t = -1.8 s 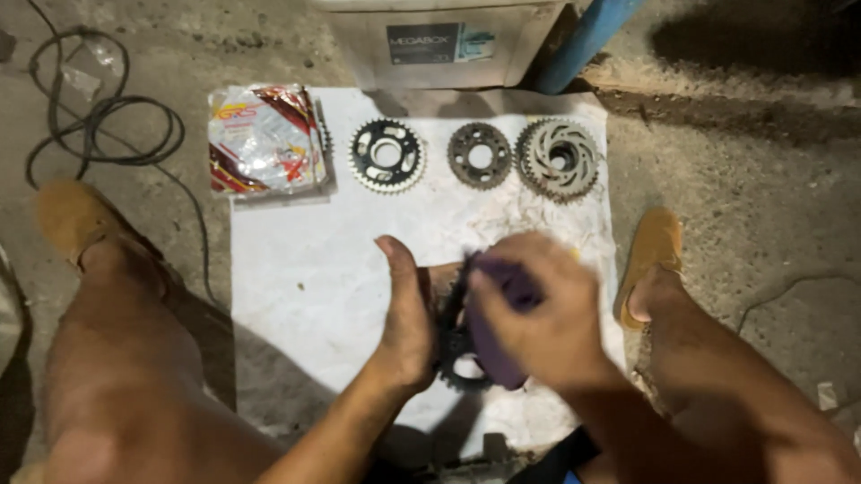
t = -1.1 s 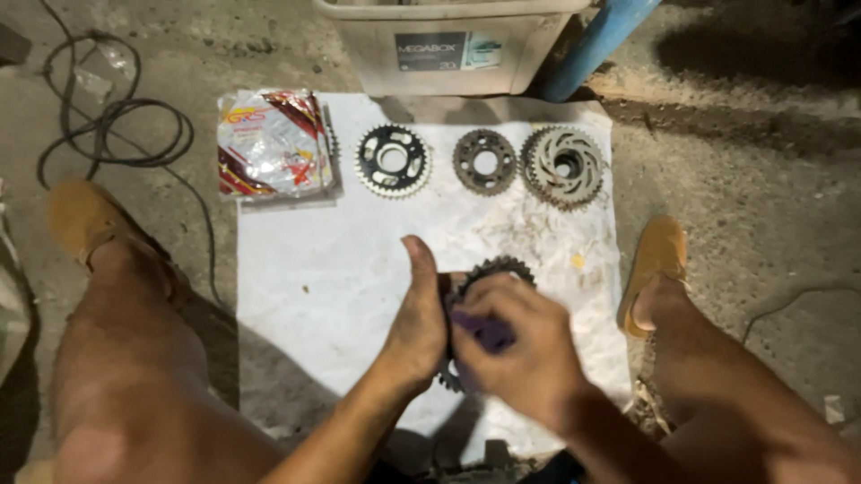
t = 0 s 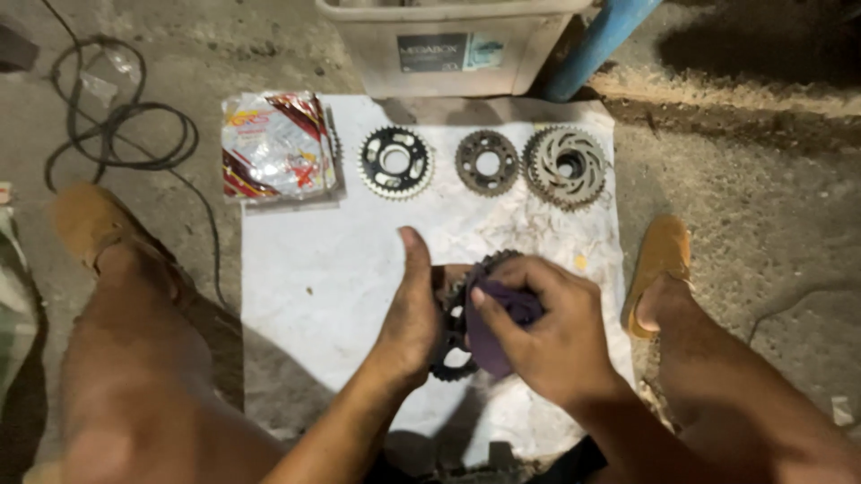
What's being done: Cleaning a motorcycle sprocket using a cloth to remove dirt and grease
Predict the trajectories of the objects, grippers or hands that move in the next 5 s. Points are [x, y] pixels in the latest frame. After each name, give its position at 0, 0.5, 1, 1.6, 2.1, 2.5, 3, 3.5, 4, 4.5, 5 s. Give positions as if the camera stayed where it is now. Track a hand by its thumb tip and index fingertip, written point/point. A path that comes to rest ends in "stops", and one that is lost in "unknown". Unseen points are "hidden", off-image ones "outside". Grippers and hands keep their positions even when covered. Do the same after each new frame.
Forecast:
black sprocket: [470, 316] [470, 278] [491, 299] [473, 304] [474, 296] [479, 304] [481, 301] [484, 306] [477, 290] stops
purple cloth: [498, 320] [508, 347] [502, 384] [550, 319] [507, 272] [508, 284] [513, 275] [522, 288] [519, 281] [501, 289] [508, 293]
left hand: [403, 238]/[489, 299] [399, 226]/[480, 244] [445, 239]/[512, 257] [438, 243]/[506, 226] [454, 236]/[509, 246] [465, 239]/[521, 240] [461, 233]/[507, 260] [464, 243]/[513, 265] [452, 230]/[515, 218] [442, 229]/[508, 223] [445, 226]/[510, 217]
right hand: [482, 301]/[492, 297] [498, 298]/[474, 278] [476, 361]/[460, 344] [528, 283]/[524, 267] [484, 265]/[484, 244] [476, 271]/[479, 259] [485, 262]/[485, 250] [501, 268]/[503, 248] [492, 277]/[491, 258] [472, 283]/[475, 269] [482, 271]/[493, 269]

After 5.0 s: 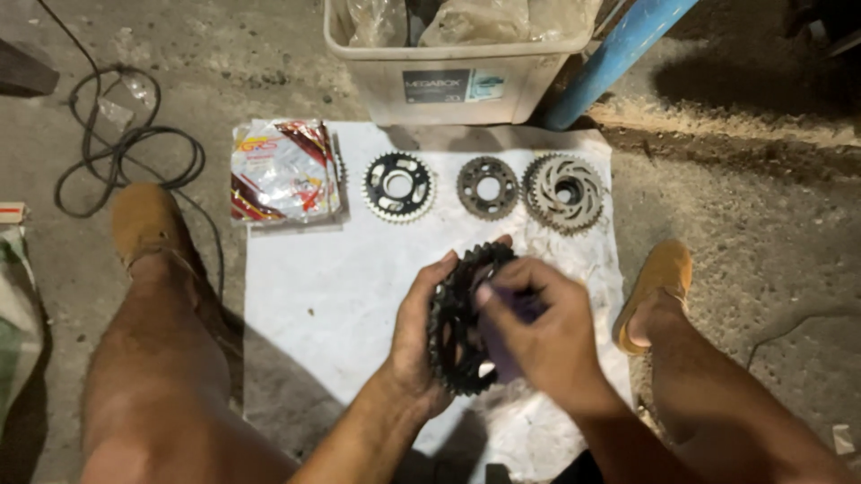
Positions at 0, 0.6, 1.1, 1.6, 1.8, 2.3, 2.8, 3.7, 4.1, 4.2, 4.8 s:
purple cloth: [507, 323] [508, 317] [505, 323] [506, 321] [511, 317] [513, 318] [496, 333] [520, 309] [514, 307] [514, 303] [519, 298]
left hand: [447, 258]/[509, 248] [447, 265]/[505, 246] [450, 268]/[509, 250] [447, 269]/[505, 245] [449, 266]/[509, 245] [441, 265]/[499, 243] [440, 268]/[506, 250] [466, 279]/[520, 261] [459, 277]/[514, 252] [454, 277]/[486, 296] [440, 283]/[485, 295]
right hand: [482, 300]/[493, 299] [484, 292]/[501, 298] [479, 303]/[496, 309] [483, 294]/[500, 301] [499, 286]/[511, 295] [479, 302]/[497, 308] [466, 328]/[476, 332] [484, 307]/[489, 293] [481, 303]/[484, 286] [504, 272]/[508, 254] [514, 262]/[523, 265]

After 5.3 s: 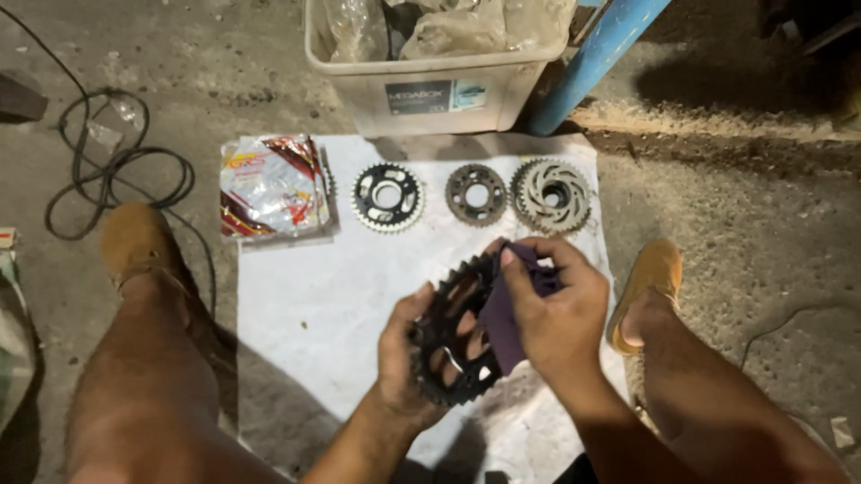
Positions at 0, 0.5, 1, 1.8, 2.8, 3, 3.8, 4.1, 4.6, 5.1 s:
black sprocket: [461, 328] [457, 325] [449, 318] [454, 335] [465, 332] [467, 330] [466, 329] [465, 330] [476, 339] [474, 337]
purple cloth: [511, 302] [503, 312] [486, 313] [495, 339] [494, 309] [509, 303] [505, 301] [502, 303] [552, 291] [528, 298]
left hand: [427, 290]/[485, 259] [419, 283]/[476, 250] [409, 285]/[470, 236] [410, 275]/[474, 249] [443, 281]/[501, 255] [438, 283]/[483, 271] [442, 286]/[491, 244] [440, 277]/[494, 243] [441, 285]/[509, 246] [424, 274]/[507, 250]
right hand: [507, 264]/[516, 249] [493, 281]/[501, 264] [469, 303]/[473, 291] [482, 297]/[468, 295] [465, 298]/[472, 283] [489, 273]/[496, 259] [495, 263]/[505, 251] [493, 270]/[500, 259] [554, 243]/[565, 229] [516, 263]/[531, 252]

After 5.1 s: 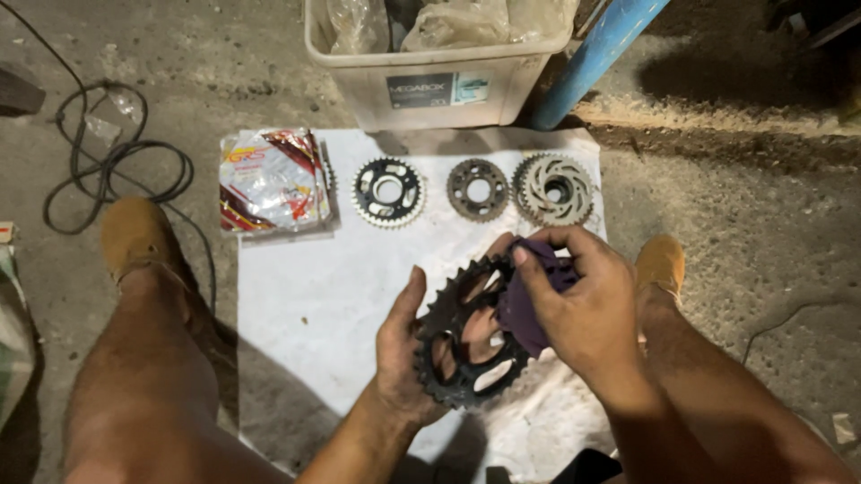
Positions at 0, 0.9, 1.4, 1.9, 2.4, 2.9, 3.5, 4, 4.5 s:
black sprocket: [475, 332] [464, 320] [471, 322] [434, 291] [495, 261] [440, 292] [435, 289] [420, 281] [449, 288]
purple cloth: [530, 293] [502, 268] [528, 239] [446, 314] [538, 318] [540, 308] [524, 260] [481, 313] [414, 335]
left hand: [425, 268]/[509, 245] [416, 266]/[486, 225] [418, 267]/[488, 228] [382, 248]/[432, 217] [398, 250]/[414, 223] [362, 239]/[450, 205] [340, 240]/[449, 193] [354, 249]/[425, 230] [417, 252]/[453, 267]
right hand: [518, 257]/[533, 246] [497, 287]/[504, 255] [518, 244]/[519, 233] [418, 356]/[441, 294] [573, 237]/[566, 269] [550, 270]/[549, 248] [509, 270]/[522, 246] [479, 309]/[490, 292] [416, 371]/[414, 339]

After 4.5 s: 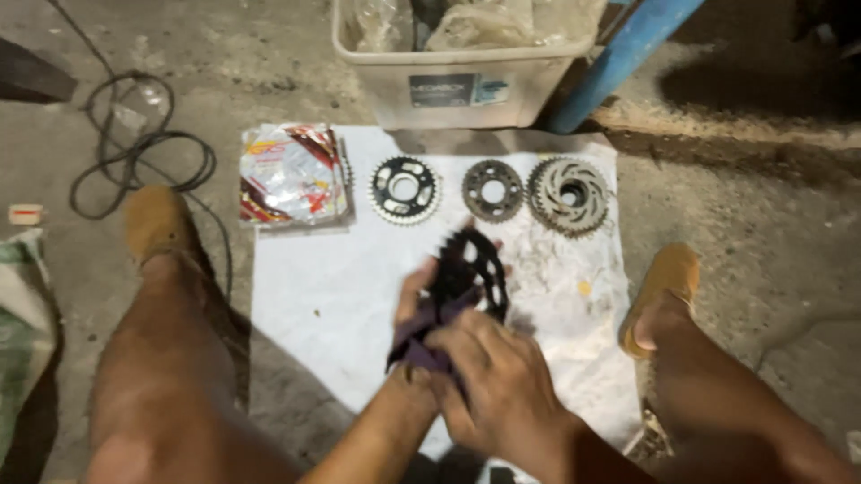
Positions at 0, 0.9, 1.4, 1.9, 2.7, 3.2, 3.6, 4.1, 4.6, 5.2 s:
black sprocket: [465, 290] [475, 315] [490, 328] [461, 299] [457, 287] [459, 310] [477, 343] [491, 352] [468, 330] [485, 343]
purple cloth: [430, 336] [474, 321] [527, 319] [580, 298] [432, 316] [472, 313] [475, 290] [524, 270] [466, 294] [480, 267]
left hand: [435, 253]/[471, 270] [435, 270]/[494, 256] [456, 277]/[499, 265] [421, 252]/[464, 219] [408, 250]/[459, 225] [429, 267]/[468, 231] [461, 288]/[497, 283] [464, 283]/[495, 303] [442, 269]/[484, 267] [454, 279]/[486, 298]
right hand: [431, 371]/[431, 339] [452, 350]/[468, 346] [523, 246]/[518, 255] [672, 238]/[640, 214] [422, 365]/[437, 306] [467, 333]/[472, 312] [443, 333]/[476, 311] [505, 280]/[515, 296] [452, 313]/[471, 316] [489, 277]/[499, 285]

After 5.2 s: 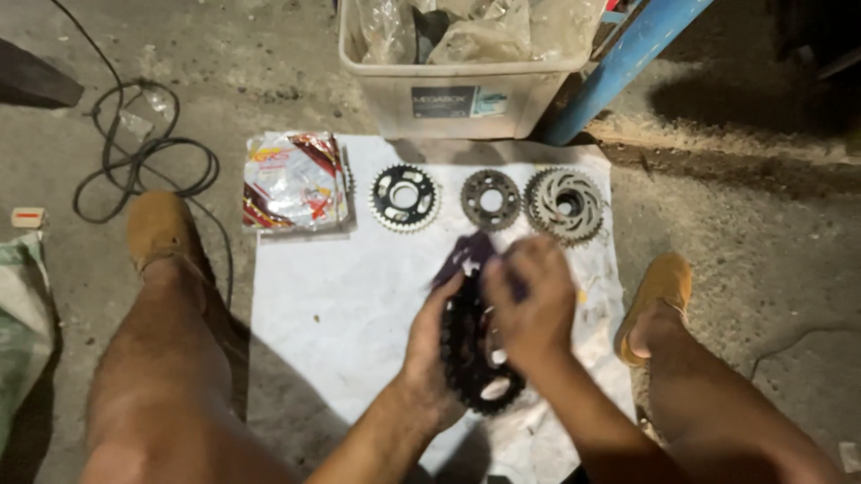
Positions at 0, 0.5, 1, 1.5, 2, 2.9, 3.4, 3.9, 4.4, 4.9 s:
black sprocket: [482, 342] [478, 331] [477, 308] [457, 301] [448, 301] [460, 309] [447, 299] [470, 315] [487, 337] [491, 338]
purple cloth: [478, 266] [489, 301] [436, 367] [456, 331] [497, 281] [449, 348] [447, 357] [469, 346] [508, 294] [525, 258]
left hand: [452, 279]/[483, 297] [462, 267]/[493, 284] [447, 263]/[497, 256] [406, 257]/[461, 230] [410, 251]/[466, 229] [414, 271]/[470, 235] [400, 264]/[450, 221] [434, 279]/[487, 247] [452, 284]/[504, 269] [453, 281]/[493, 295]
right hand: [486, 276]/[496, 284] [471, 311]/[481, 307] [428, 383]/[434, 373] [460, 350]/[468, 351] [490, 283]/[502, 299] [423, 382]/[450, 382] [437, 368]/[456, 378] [463, 350]/[480, 362] [498, 304]/[510, 293] [508, 270]/[517, 263]

